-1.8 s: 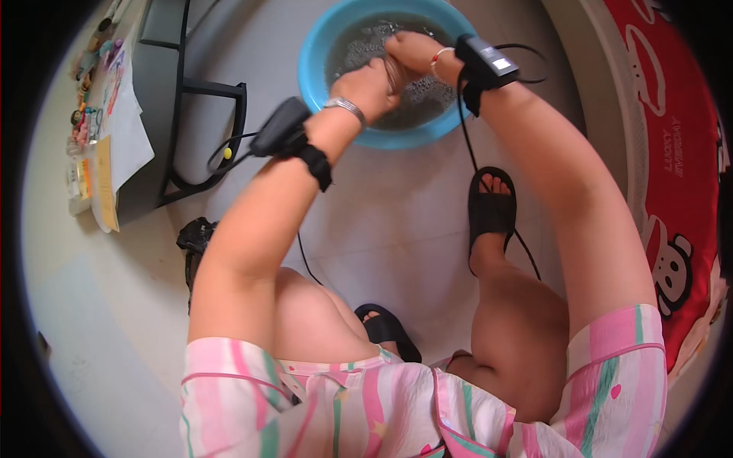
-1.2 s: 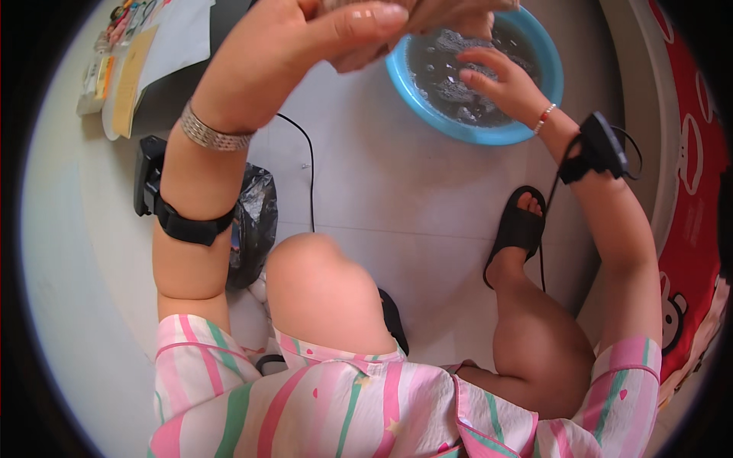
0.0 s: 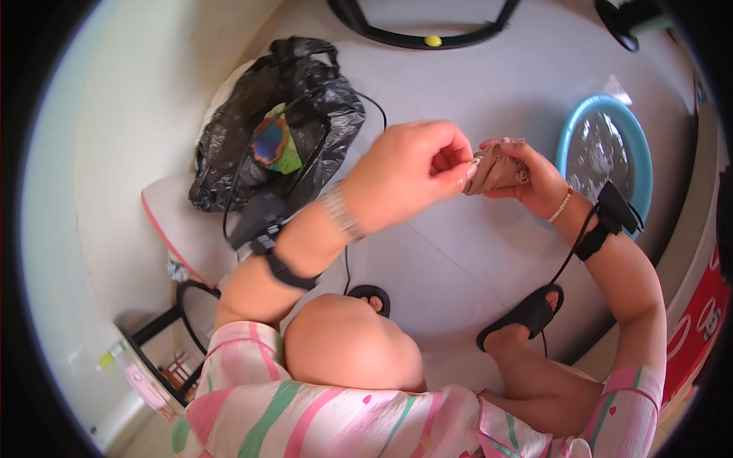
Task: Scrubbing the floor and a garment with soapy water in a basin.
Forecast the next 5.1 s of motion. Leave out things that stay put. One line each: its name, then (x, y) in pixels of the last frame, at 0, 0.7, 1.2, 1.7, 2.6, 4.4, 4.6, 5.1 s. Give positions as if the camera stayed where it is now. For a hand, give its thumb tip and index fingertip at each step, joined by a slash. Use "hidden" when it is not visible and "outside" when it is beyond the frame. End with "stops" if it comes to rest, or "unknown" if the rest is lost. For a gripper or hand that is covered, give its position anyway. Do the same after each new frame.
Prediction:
wet beige-pink cloth: (497, 171) (440, 204) (425, 185) (388, 244) (314, 318) (429, 234) (424, 206) (428, 193)
left hand: (454, 170)/(451, 161) (258, 159)/(259, 157) (428, 202)/(409, 159) (307, 266)/(283, 230) (212, 362)/(197, 314) (376, 257)/(381, 249) (374, 234)/(371, 216) (410, 245)/(417, 233)
right hand: (507, 144)/(485, 151) (446, 159)/(427, 170) (442, 176)/(421, 161) (501, 142)/(481, 133) (369, 254)/(332, 254) (469, 195)/(466, 195) (463, 153)/(454, 145) (474, 164)/(450, 153)

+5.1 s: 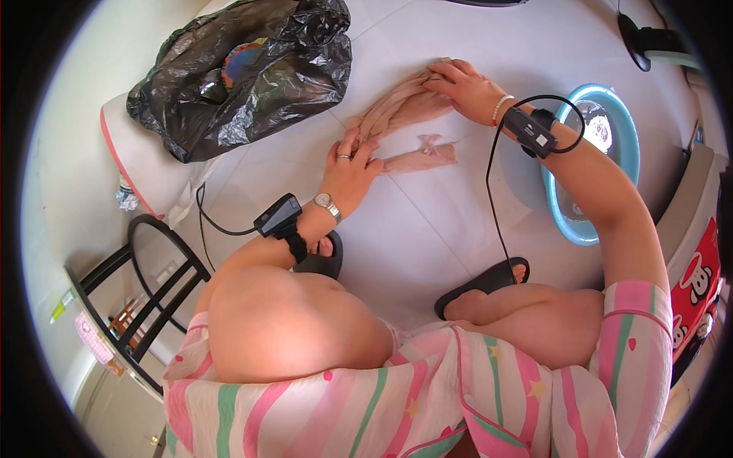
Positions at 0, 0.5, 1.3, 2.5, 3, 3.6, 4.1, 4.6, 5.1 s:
wet beige-pink cloth: (401, 114) (407, 110) (408, 111) (327, 171) stops
left hand: (371, 175)/(381, 161) (376, 182)/(389, 171) (380, 189)/(391, 175) (217, 48)/(223, 48) (233, 50)/(229, 56) (241, 54)/(230, 58) (233, 76)/(247, 58) (270, 72)/(266, 65) (289, 68)/(286, 69)
right hand: (455, 99)/(430, 82) (462, 144)/(456, 137) (440, 45)/(443, 51) (411, 50)/(363, 75) (399, 74)/(365, 89) (398, 96)/(368, 103) (372, 101)/(347, 102) (364, 139)/(294, 132) (367, 135)/(300, 116)

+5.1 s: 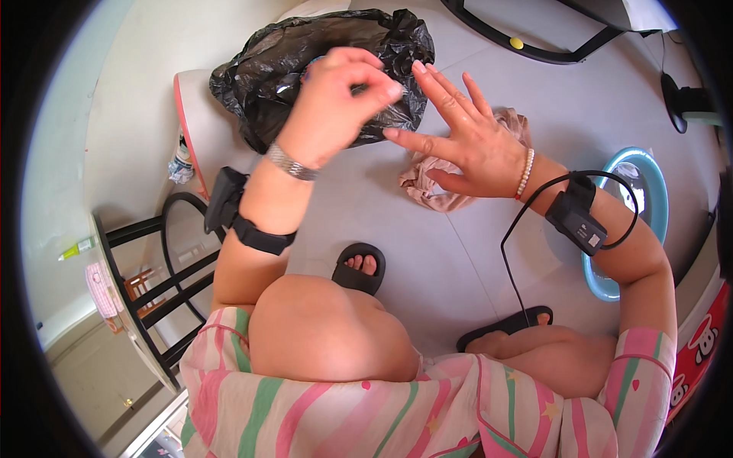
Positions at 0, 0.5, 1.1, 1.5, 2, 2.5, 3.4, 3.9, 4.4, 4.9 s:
wet beige-pink cloth: (432, 183) (432, 183) (432, 183) (432, 183) (432, 183) (432, 183) (446, 144) (477, 111) (520, 171) (506, 239)
black plastic trash bag: (315, 74) (315, 74) (334, 84) (330, 80) (347, 86) (335, 58) stops
left hand: (393, 91)/(388, 91) (224, 48)/(217, 54) (330, 96)/(328, 98) (344, 111)/(342, 109) (250, 45)/(303, 71) (428, 188)/(448, 173) (413, 211)/(431, 180) (458, 197)/(473, 154) (456, 230)/(487, 214) (436, 235)/(459, 246)
right hand: (443, 166)/(396, 136) (476, 151)/(451, 113) (417, 150)/(408, 134) (357, 125)/(370, 122) (384, 120)/(394, 124) (458, 144)/(458, 124) (449, 131)/(441, 103) (470, 101)/(482, 74) (522, 183)/(546, 160) (497, 260)/(531, 234)

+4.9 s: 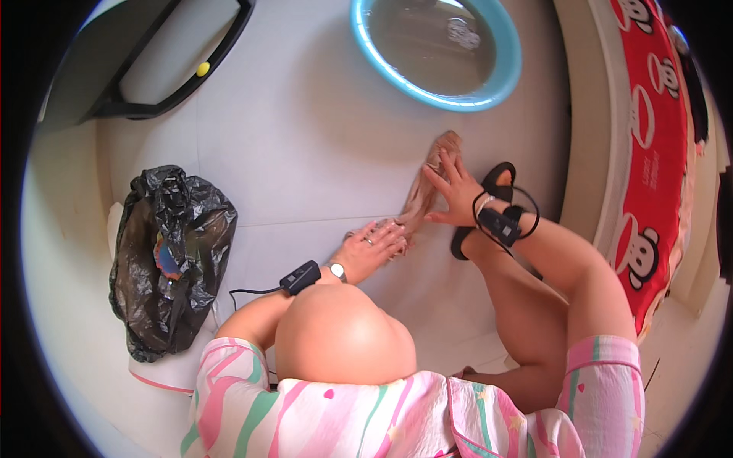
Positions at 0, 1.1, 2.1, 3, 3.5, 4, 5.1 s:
wet beige-pink cloth: (421, 197) (435, 271) (400, 195) (533, 127) (487, 214) (532, 151) (463, 275)
left hand: (384, 255)/(405, 240) (360, 212)/(358, 211) (374, 236)/(358, 209) (500, 146)/(519, 137) (461, 273)/(480, 264) (481, 213)/(493, 186) (472, 272)/(472, 262)
right hand: (438, 212)/(433, 163) (479, 263)/(461, 206) (371, 165)/(371, 129) (536, 113)/(558, 114) (474, 221)/(485, 190) (527, 99)/(547, 99) (461, 305)/(462, 313)

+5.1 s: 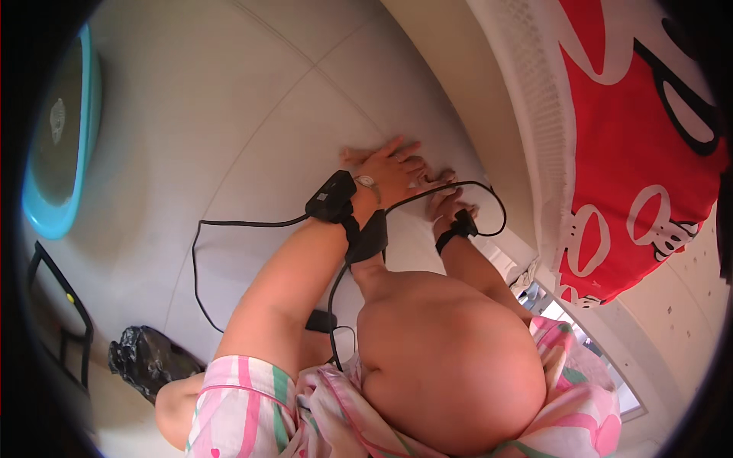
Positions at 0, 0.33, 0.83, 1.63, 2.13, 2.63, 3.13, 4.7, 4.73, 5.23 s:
wet beige-pink cloth: (429, 181) (439, 168) (314, 160) (308, 113) (204, 240) (281, 291) (280, 242) (414, 311) (422, 310) (380, 274)
left hand: (417, 191)/(417, 171) (411, 185)/(415, 168) (288, 246)/(300, 214) (282, 194)/(279, 161) (250, 293)/(237, 281) (352, 373)/(347, 364) (477, 375)/(474, 369) (391, 332)/(388, 332) (389, 330)/(386, 330) (339, 302)/(309, 312)
right hand: (468, 198)/(477, 204) (470, 173)/(497, 167) (316, 178)/(296, 137) (312, 118)/(293, 76) (227, 249)/(181, 241) (295, 280)/(283, 295) (281, 229)/(257, 253) (421, 305)/(418, 317) (428, 303)/(424, 316) (391, 272)/(368, 273)

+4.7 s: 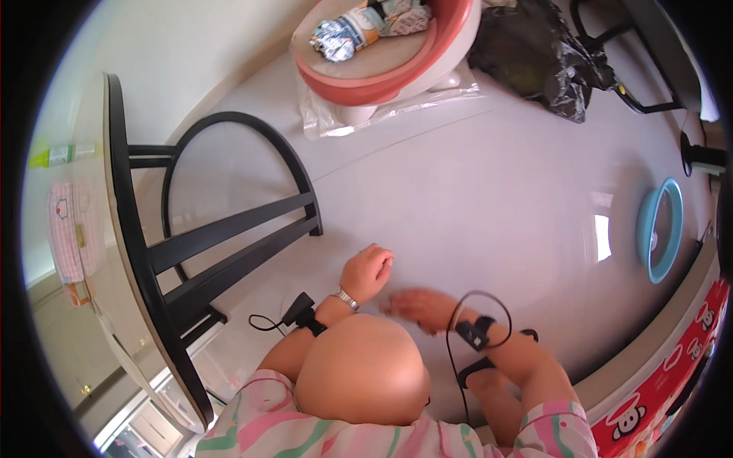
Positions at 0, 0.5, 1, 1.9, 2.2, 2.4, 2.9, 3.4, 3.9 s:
wet beige-pink cloth: (401, 306) (520, 283) (555, 287) (573, 281) (585, 199) (475, 237) (552, 262) (452, 205) (462, 321)
left hand: (389, 260)/(391, 256) (471, 208)/(474, 162) (456, 211)/(462, 150) (448, 207)/(460, 151) (454, 208)/(464, 153) (449, 208)/(459, 154) (450, 213)/(462, 158) (438, 263)/(450, 248) (415, 272)/(416, 272)
right hand: (420, 316)/(393, 308) (519, 293)/(527, 273) (575, 280)/(594, 276) (588, 279)/(605, 275) (592, 191)/(606, 170) (473, 260)/(475, 228) (566, 253)/(584, 236) (458, 228)/(445, 183) (472, 311)/(458, 302)

